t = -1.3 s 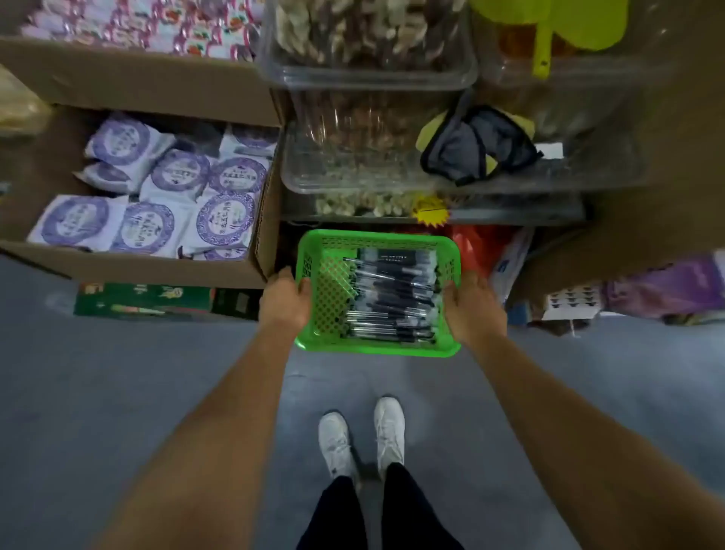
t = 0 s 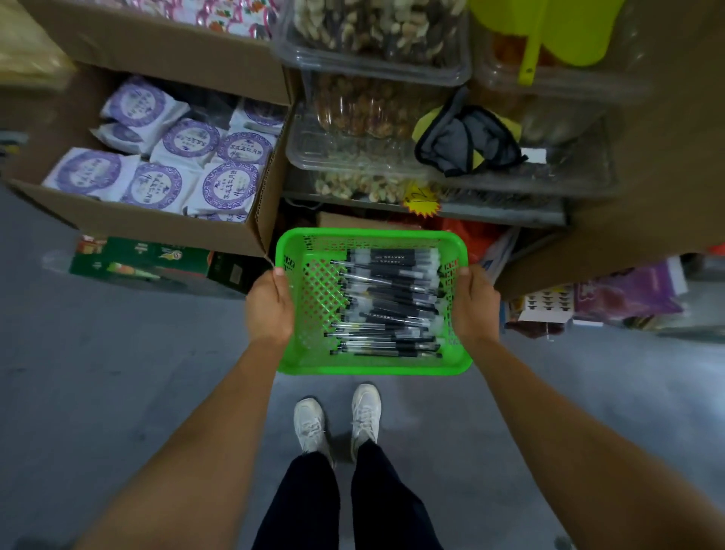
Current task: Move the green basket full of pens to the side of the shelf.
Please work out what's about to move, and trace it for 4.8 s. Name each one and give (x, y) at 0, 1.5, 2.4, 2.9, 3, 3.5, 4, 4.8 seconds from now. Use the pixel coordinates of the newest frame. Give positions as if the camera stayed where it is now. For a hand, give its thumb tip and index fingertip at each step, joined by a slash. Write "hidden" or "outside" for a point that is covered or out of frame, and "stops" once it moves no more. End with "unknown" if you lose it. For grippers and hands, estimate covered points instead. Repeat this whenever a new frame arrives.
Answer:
green plastic basket: (373, 302) outside outside outside outside outside outside outside
left hand: (275, 267)/(285, 289) outside outside outside outside outside outside outside
right hand: (466, 268)/(461, 287) outside outside outside outside outside outside outside

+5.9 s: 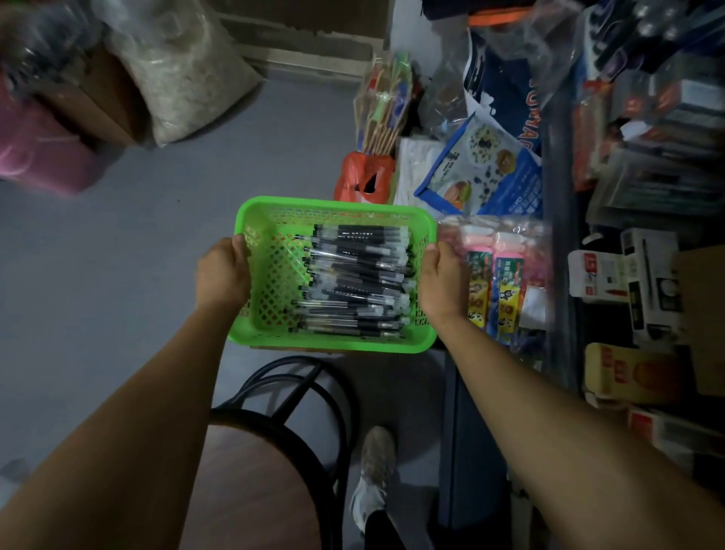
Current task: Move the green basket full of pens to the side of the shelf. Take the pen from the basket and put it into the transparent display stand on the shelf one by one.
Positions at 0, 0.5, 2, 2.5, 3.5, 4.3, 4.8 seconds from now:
bunch of black pens: hidden hidden hidden hidden (366, 270) (441, 204) hidden
left hand: (236, 233)/(238, 257) (246, 251)/(232, 249) (381, 318)/(390, 285) (365, 275)/(370, 223) (368, 285)/(365, 255) (452, 240)/(449, 191) unknown
right hand: (432, 243)/(423, 262) (429, 257)/(432, 256) (515, 346)/(508, 323) (472, 265)/(464, 251) (461, 294)/(451, 281) (635, 280)/(611, 235) unknown

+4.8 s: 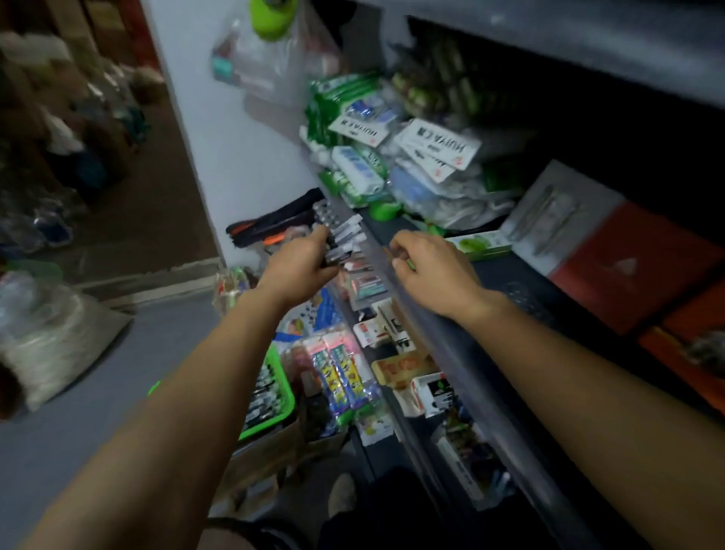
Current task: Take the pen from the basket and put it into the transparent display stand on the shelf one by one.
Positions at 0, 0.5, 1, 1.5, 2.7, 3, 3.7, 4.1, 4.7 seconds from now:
bunch of black pens: (334, 243) (454, 208) (504, 230) (503, 324) (617, 362) (619, 365) (608, 358) (609, 354) (614, 365)
black gel pen: hidden hidden hidden hidden outside outside (719, 439) (707, 440) (707, 443)
left hand: (335, 265)/(324, 246) (452, 226)/(449, 208) (507, 244)/(508, 236) (522, 345)/(526, 343) (639, 381)/(636, 384) (639, 384)/(632, 389) (629, 378)/(624, 382) (628, 373)/(626, 378) (632, 387)/(632, 390)
right hand: (396, 253)/(396, 247) (498, 224)/(498, 224) (551, 258)/(551, 251) (538, 331)/(553, 341) outside outside outside outside outside

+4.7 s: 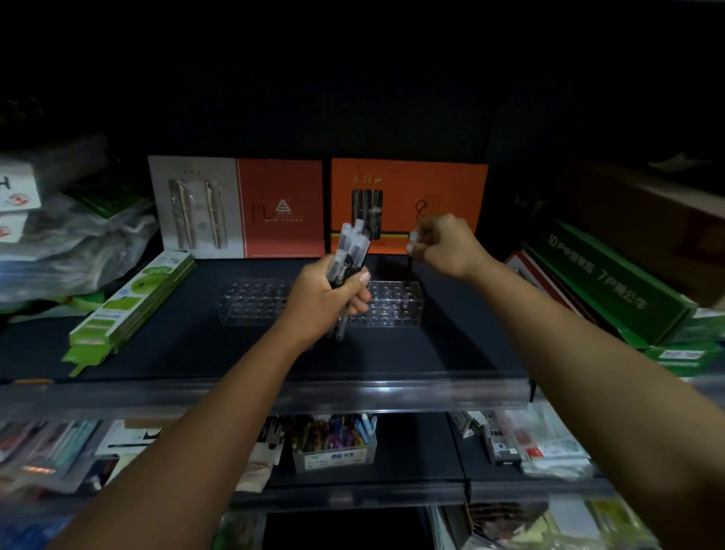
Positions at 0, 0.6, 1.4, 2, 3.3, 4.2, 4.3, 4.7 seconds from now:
bunch of black pens: (344, 270) (361, 274) (336, 264) (342, 263) (344, 267) (326, 258) stops
black gel pen: hidden (382, 258) (411, 238) (405, 244) (396, 268) stops
black gel pen: hidden hidden hidden hidden hidden (375, 219) (379, 212) (389, 237)
left hand: (364, 273)/(366, 275) (384, 279)/(386, 281) (356, 266)/(360, 269) (361, 268)/(363, 271) (365, 274)/(365, 277) (347, 263)/(348, 271) stops
right hand: (409, 244)/(413, 244) (388, 248)/(382, 242) (419, 192)/(427, 192) (407, 206)/(413, 203) (387, 235)/(386, 222) (399, 168)/(400, 174) (407, 157)/(407, 163) (399, 195)/(398, 198)

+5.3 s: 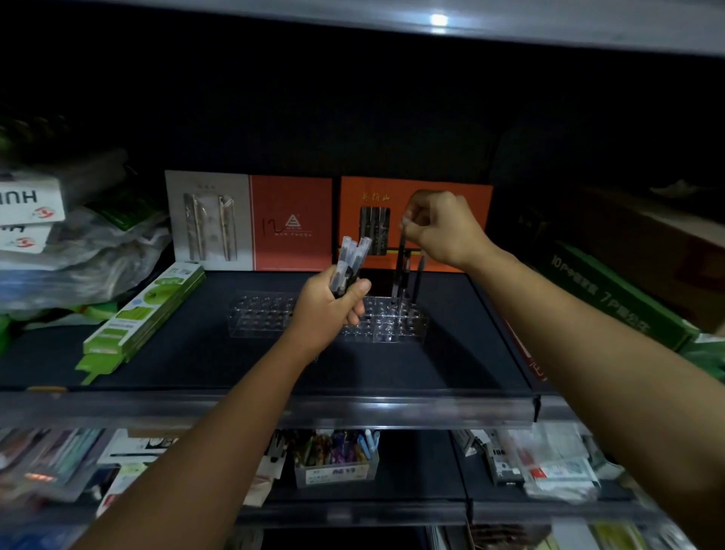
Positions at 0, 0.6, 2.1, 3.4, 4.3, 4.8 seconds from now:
bunch of black pens: (346, 276) (348, 277) (343, 275) (318, 274) (320, 273) (324, 273)
black gel pen: (399, 262) (398, 264) (390, 283) stops
left hand: (365, 281)/(363, 289) (367, 282)/(364, 292) (363, 282)/(360, 293) (338, 281)/(334, 289) (339, 280)/(336, 288) (343, 280)/(340, 287)
right hand: (405, 223)/(408, 227) (404, 223)/(406, 230) (382, 245)/(378, 239) (389, 208)/(386, 210) (400, 219)/(391, 225) (402, 227)/(393, 233)

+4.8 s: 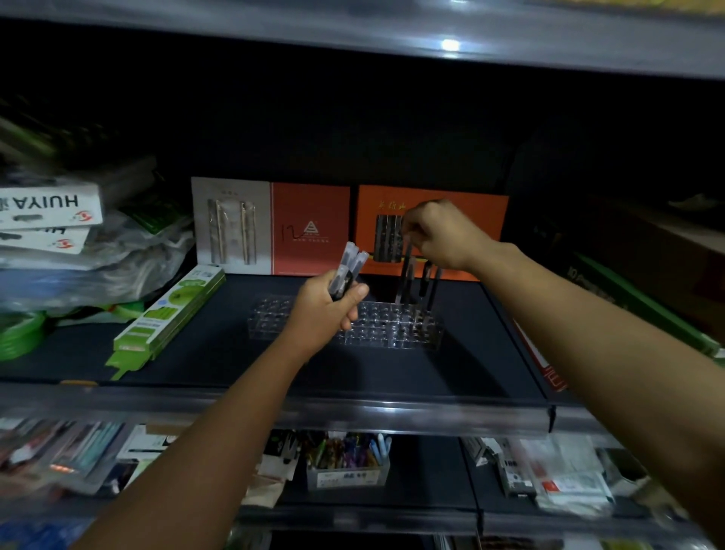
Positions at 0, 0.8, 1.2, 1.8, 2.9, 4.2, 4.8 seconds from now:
bunch of black pens: (344, 279) (345, 280) (342, 280) (327, 278) (329, 280) (331, 280) (331, 287)
black gel pen: (403, 270) (397, 287) stops
black gel pen: hidden hidden (353, 273) (362, 238) (390, 274) (388, 285) (384, 291)
left hand: (363, 287)/(360, 293) (363, 290)/(360, 296) (363, 289)/(361, 295) (351, 289)/(348, 295) (349, 288)/(345, 298) (349, 289)/(347, 300) (357, 289)/(355, 297)
right hand: (420, 236)/(411, 241) (397, 259)/(401, 257) (360, 259)/(359, 256) (385, 194)/(390, 196) (396, 252)/(397, 254) (391, 262)/(394, 261) (344, 251)/(348, 250)

